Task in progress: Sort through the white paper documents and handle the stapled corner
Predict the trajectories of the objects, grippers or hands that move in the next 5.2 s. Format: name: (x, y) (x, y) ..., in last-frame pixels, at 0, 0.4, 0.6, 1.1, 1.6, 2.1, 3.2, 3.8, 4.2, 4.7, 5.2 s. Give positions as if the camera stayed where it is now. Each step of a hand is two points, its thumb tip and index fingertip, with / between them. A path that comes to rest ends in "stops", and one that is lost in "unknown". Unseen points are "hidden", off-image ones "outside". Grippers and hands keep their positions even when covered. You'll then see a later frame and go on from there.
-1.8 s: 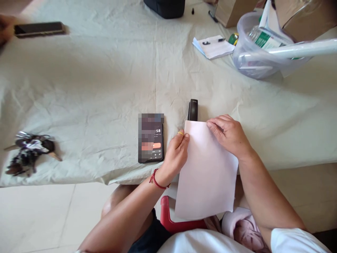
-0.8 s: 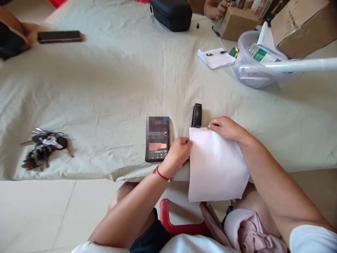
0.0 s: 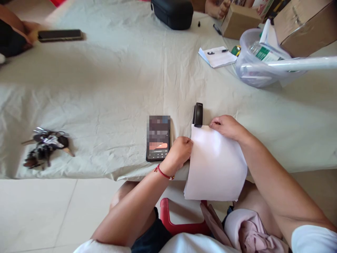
stack of white paper documents: (215, 164) (212, 163) (212, 164) (212, 164) (218, 163) (222, 151) (216, 131) (218, 136) (221, 133) (230, 129) (233, 132)
left hand: (191, 144)/(192, 149) (193, 145)/(192, 149) (192, 145)/(191, 149) (191, 145)/(190, 149) (203, 153)/(200, 160) (195, 135)/(196, 142) (206, 135)/(205, 142) (200, 133)/(198, 134) (193, 132)/(192, 136) (192, 134)/(194, 132) (191, 135)/(181, 120)
right hand: (210, 125)/(210, 130) (211, 125)/(197, 119) (210, 129)/(196, 122) (207, 131)/(196, 123) (225, 122)/(218, 115) (263, 121)/(250, 125) (236, 124)/(237, 126) (232, 128)/(234, 126) (238, 125)/(240, 124) (251, 125)/(255, 122) (254, 125)/(257, 119)

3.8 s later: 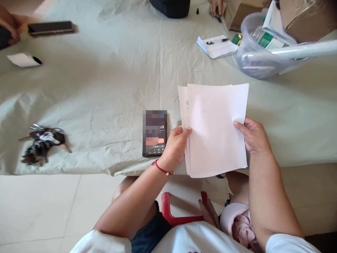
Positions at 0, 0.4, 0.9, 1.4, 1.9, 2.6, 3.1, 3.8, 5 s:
stack of white paper documents: (216, 130) (219, 127) (229, 122) (232, 126) (225, 127) (225, 125) (227, 121) (228, 124) (226, 130)
left hand: (196, 127)/(195, 129) (190, 127)/(189, 131) (189, 128)/(191, 127) (188, 130)/(178, 114) (187, 126)/(187, 127) (189, 124)/(183, 132) (194, 126)/(189, 126) (195, 130)/(185, 120) (192, 137)/(196, 135)
right hand: (232, 122)/(233, 120) (238, 119)/(240, 117) (251, 119)/(255, 115) (255, 118)/(258, 112) (241, 120)/(245, 117) (244, 120)/(248, 117) (247, 119)/(251, 115) (250, 118)/(256, 117) (252, 117)/(253, 116)

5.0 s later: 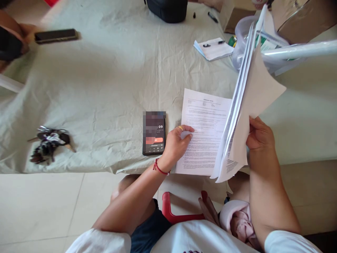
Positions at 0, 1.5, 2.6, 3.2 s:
stack of white paper documents: (222, 129) (221, 128) (219, 131) (219, 122)

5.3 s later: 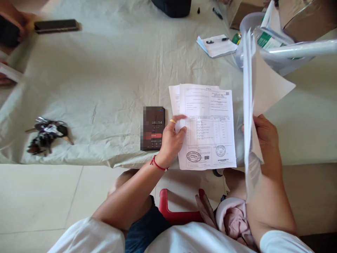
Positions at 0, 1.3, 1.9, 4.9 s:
stack of white paper documents: (212, 126) (219, 118) (217, 120) (209, 128)
left hand: (187, 129)/(188, 120) (190, 123)/(190, 128) (190, 125)/(187, 129) (182, 130)/(189, 133)
right hand: (247, 115)/(253, 116) (240, 116)/(244, 111) (237, 116)/(241, 111) unknown

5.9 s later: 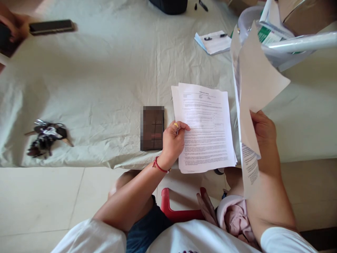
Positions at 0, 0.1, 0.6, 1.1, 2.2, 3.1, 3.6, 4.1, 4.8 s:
stack of white paper documents: (209, 127) (210, 127) (221, 120) (219, 118) (216, 123) (210, 129) (209, 129) (210, 129) (218, 120)
left hand: (182, 129)/(188, 132) (182, 129)/(188, 130) (182, 127)/(183, 120) (184, 125)/(184, 123) (186, 122)/(180, 125) (187, 126)/(171, 109) (188, 126)/(178, 114) (189, 127)/(179, 120) (188, 127)/(180, 120)

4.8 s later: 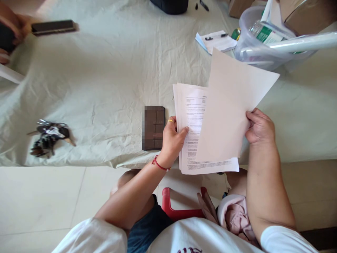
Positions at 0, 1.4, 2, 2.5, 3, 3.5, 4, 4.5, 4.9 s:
stack of white paper documents: (219, 119) (213, 128) (212, 130) (216, 124) (206, 131) stops
left hand: (189, 127)/(181, 120) (190, 126)/(180, 120) (190, 125)/(182, 121) (186, 121)/(187, 122) (186, 120)/(186, 123) (187, 121)/(188, 123) stops
right hand: (244, 111)/(247, 110) (233, 114)/(238, 117) (230, 116)/(237, 111) unknown

